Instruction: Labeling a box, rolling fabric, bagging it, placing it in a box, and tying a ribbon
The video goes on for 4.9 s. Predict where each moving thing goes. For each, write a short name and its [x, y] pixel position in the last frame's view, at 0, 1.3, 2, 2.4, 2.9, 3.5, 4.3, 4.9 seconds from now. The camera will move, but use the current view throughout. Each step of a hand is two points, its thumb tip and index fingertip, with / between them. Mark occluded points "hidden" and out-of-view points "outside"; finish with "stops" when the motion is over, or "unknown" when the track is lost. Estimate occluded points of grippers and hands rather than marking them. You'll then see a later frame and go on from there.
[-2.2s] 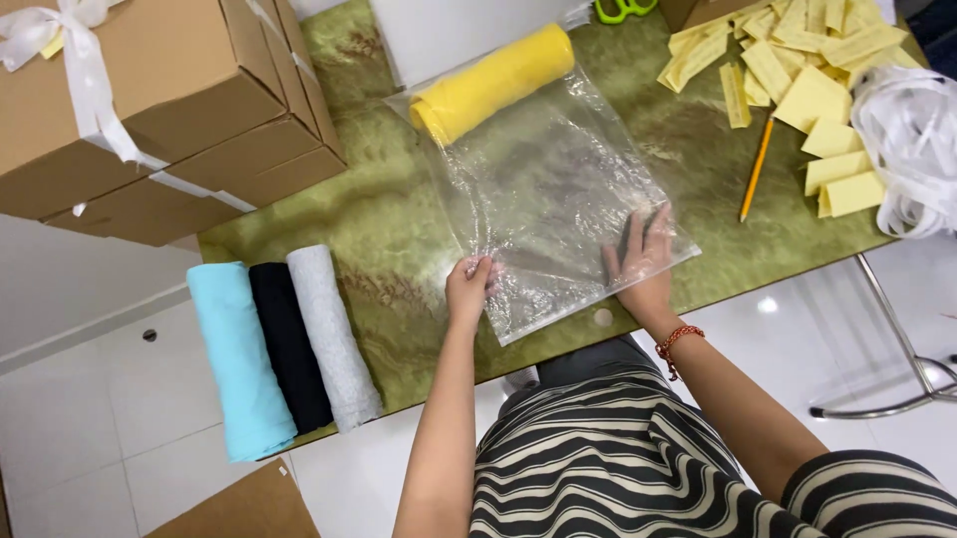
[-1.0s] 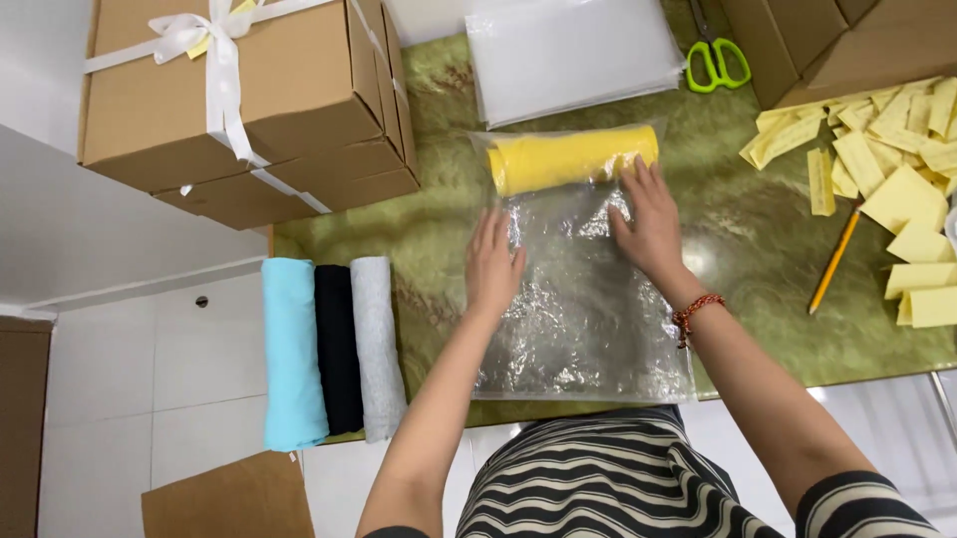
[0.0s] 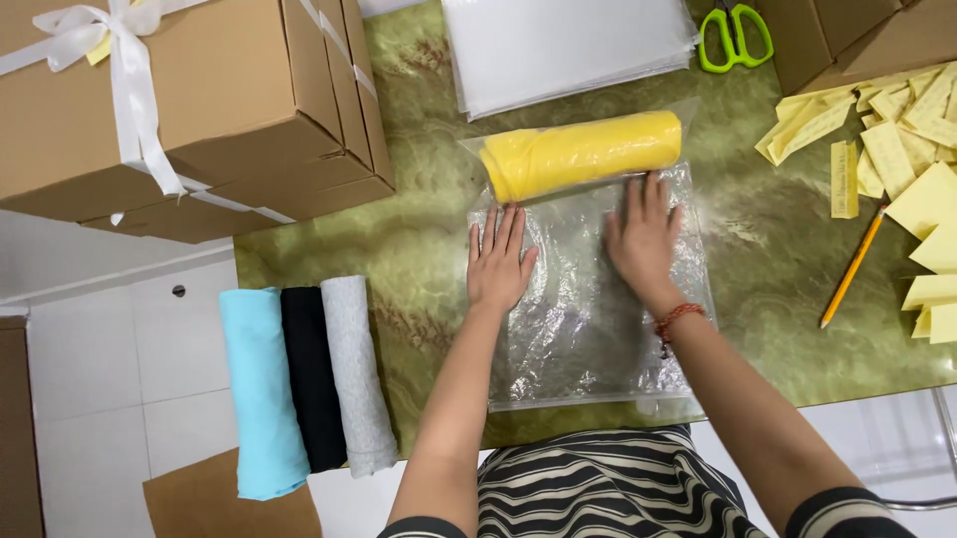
clear plastic zip bag: [591, 269] [584, 276] [577, 291] [561, 293] [564, 298] [573, 295] [588, 265] [600, 271]
left hand: [536, 249]/[521, 210] [589, 381]/[589, 341] [649, 353]/[662, 326] [646, 327]/[634, 325] [641, 346]/[639, 347] [662, 365]/[652, 362] [497, 396]/[489, 392] [483, 309]/[481, 296]
right hand: [610, 214]/[631, 181] [711, 349]/[709, 339] [687, 339]/[689, 325] [650, 313]/[646, 315] [653, 313]/[648, 315] [693, 285]/[691, 293] [753, 269]/[744, 283] [724, 273]/[723, 275]

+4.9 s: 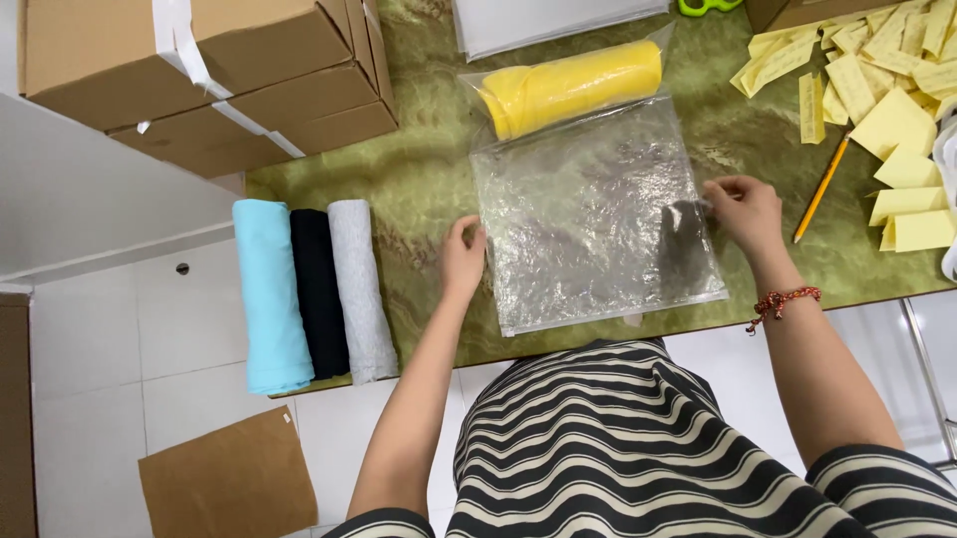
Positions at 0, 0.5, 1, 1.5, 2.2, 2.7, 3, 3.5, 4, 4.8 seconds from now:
clear plastic zip bag: [591, 194] [593, 203] [586, 150] [579, 68] [576, 188] [568, 230] [573, 230] [574, 230] [570, 241] [570, 259]
rolled yellow fabric: [571, 88] [571, 88] [566, 74] [562, 67] [566, 148] [565, 186] [566, 188] [568, 186] [571, 207] [576, 226]
left hand: [481, 227]/[480, 219] [488, 202]/[483, 203] [464, 128]/[469, 128] [444, 35]/[448, 44] [447, 228]/[446, 240] [473, 301]/[459, 300] [468, 249]/[453, 243] [488, 187]/[475, 191] [491, 199]/[476, 200] [471, 297]/[470, 300]
right hand: [705, 184]/[705, 189] [686, 166]/[687, 174] [710, 91]/[708, 96] [730, 20]/[726, 26] [703, 224]/[693, 226] [680, 282]/[686, 274] [691, 207]/[694, 201] [634, 157]/[646, 167] [642, 183]/[652, 192] [666, 293]/[679, 292]

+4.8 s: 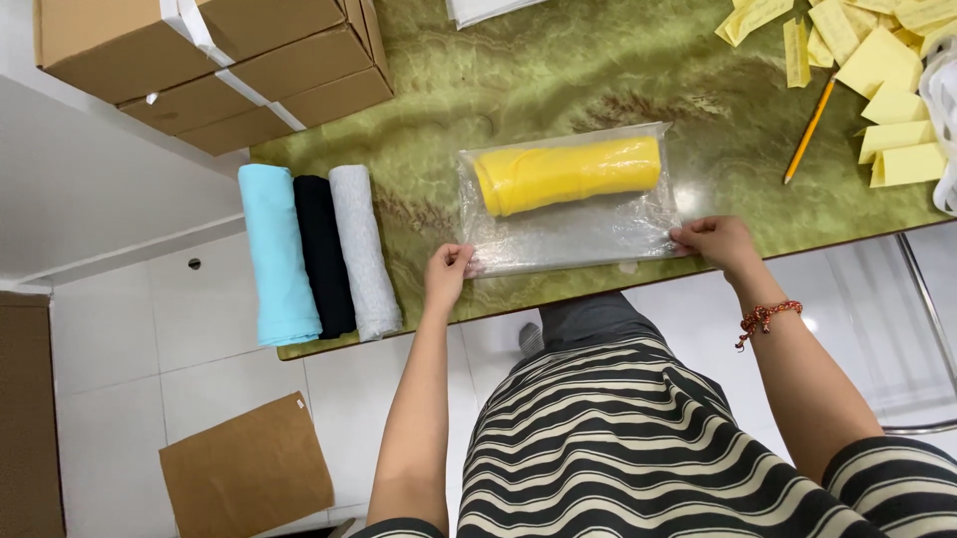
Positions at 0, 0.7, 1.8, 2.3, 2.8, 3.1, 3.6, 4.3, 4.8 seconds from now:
plain brown cardboard box: hidden hidden outside outside outside outside outside [565, 33] [573, 35]
left hand: [472, 246]/[472, 249] [530, 122]/[532, 127] unknown
right hand: [664, 234]/[677, 234] [750, 119]/[742, 120] outside outside outside outside outside [689, 31]/[677, 52] [675, 44]/[685, 50]

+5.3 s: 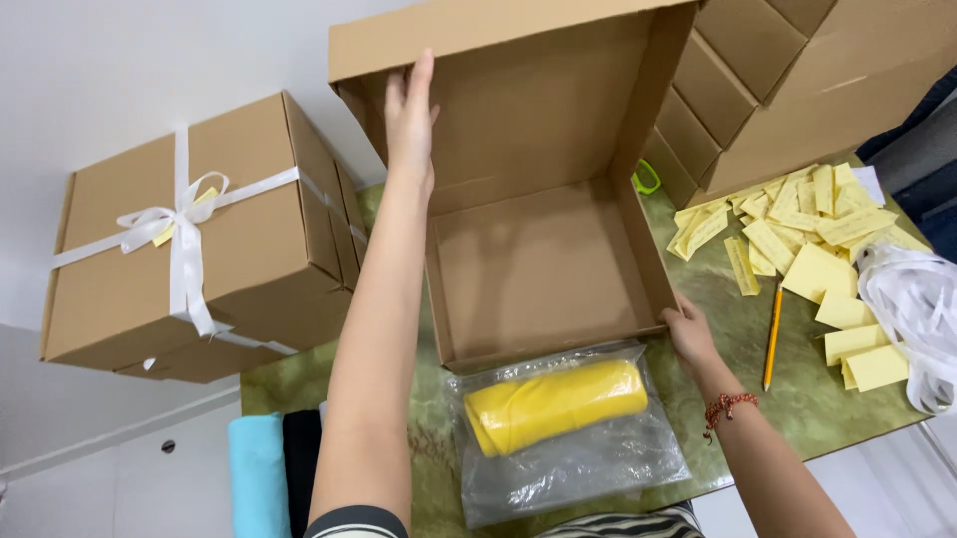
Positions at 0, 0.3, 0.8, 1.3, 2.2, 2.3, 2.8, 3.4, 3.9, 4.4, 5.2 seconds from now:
clear plastic zip bag: [565, 433] [565, 433] [565, 433] [566, 425] [569, 447] [569, 446] [585, 422] [551, 264] [545, 283] [531, 304] [531, 304]
rolled yellow fabric: [555, 407] [555, 407] [555, 407] [554, 400] [562, 436] [562, 433] [584, 417] [547, 255] [540, 272] [529, 286] [529, 286]
plain brown cardboard box: [535, 232] [529, 237] [527, 241] [533, 235] [533, 235] [533, 235] [533, 235] [533, 235] [533, 235] [527, 232] [537, 260]
left hand: [425, 58]/[417, 48] [473, 118]/[441, 106] [422, 284]/[412, 269] [476, 400]/[437, 392] [501, 490]/[451, 432] [501, 478]/[457, 429] [501, 462]/[473, 410] [468, 260]/[442, 259] [473, 264]/[446, 273] [443, 301]/[432, 284] [405, 364]/[403, 347]
right hand: [663, 318]/[656, 282] [653, 313]/[653, 276] [656, 286]/[667, 285] [658, 356]/[660, 363] [631, 475]/[631, 414] [628, 467]/[630, 415] [658, 435]/[647, 372] [601, 223]/[625, 189] [608, 170]/[613, 146] [599, 138]/[605, 125] [688, 258]/[701, 298]

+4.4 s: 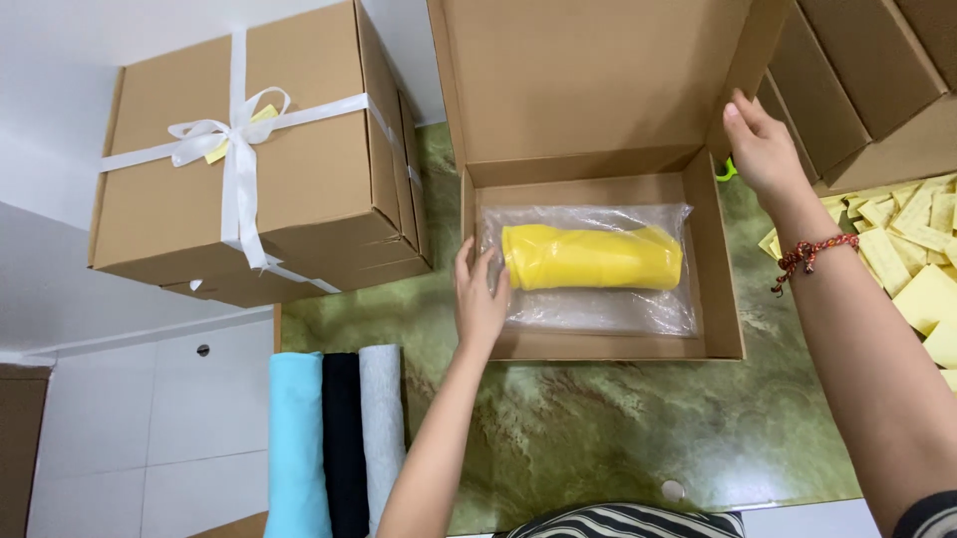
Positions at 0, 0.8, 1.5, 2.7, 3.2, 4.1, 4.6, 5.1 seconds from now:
plain brown cardboard box: [595, 202] [608, 240] [589, 266] [596, 272] [633, 269] [653, 274] [663, 269] [664, 264]
left hand: [506, 271]/[496, 250] [458, 332]/[456, 313] [475, 330]/[455, 314] [480, 332]/[464, 302] [450, 323]/[458, 330] [417, 294]/[449, 278] [385, 287]/[438, 229] [391, 280]/[411, 221]
right hand: [728, 108]/[734, 92] [822, 276]/[828, 326] [752, 416]/[757, 348] [732, 312]/[730, 292] [828, 297]/[812, 333] [947, 239]/[901, 303] outside/[908, 230] outside/[945, 199]

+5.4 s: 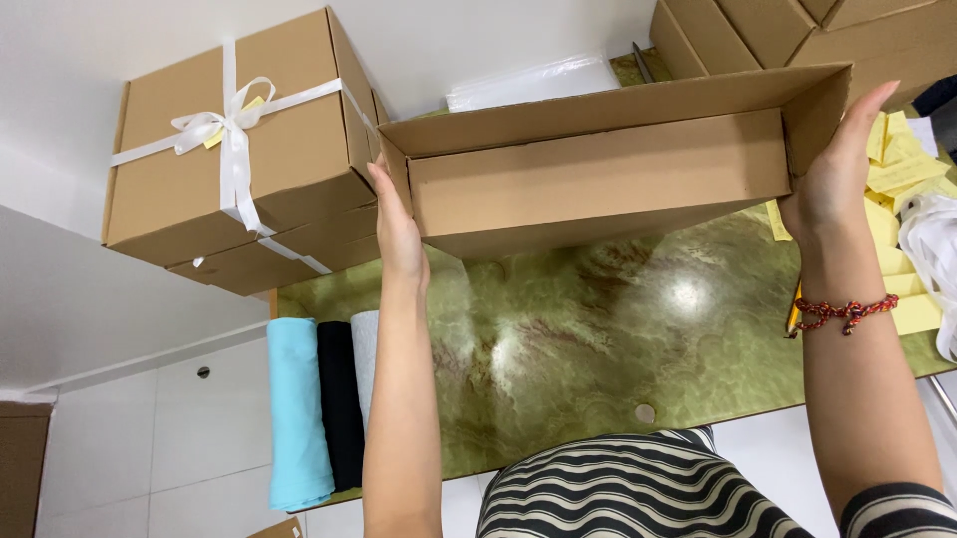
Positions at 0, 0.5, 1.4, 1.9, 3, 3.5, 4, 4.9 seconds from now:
plain brown cardboard box: [601, 167] [601, 166] [599, 169] [619, 224] [587, 251] [596, 259] stops
white ribbon: [930, 257] [930, 257] [930, 257] [930, 257] [930, 257] [930, 257] [934, 270] outside
left hand: [369, 169]/[390, 137] [356, 177]/[394, 138] [431, 202]/[393, 159] [459, 284]/[420, 219] [499, 330]/[486, 307] [671, 341]/[679, 324] outside outside
right hand: [894, 86]/[811, 52] [893, 93]/[785, 53] [760, 168]/[790, 93] [788, 234]/[808, 153] [689, 330]/[718, 295] [782, 362]/[822, 329] outside outside/[943, 365]

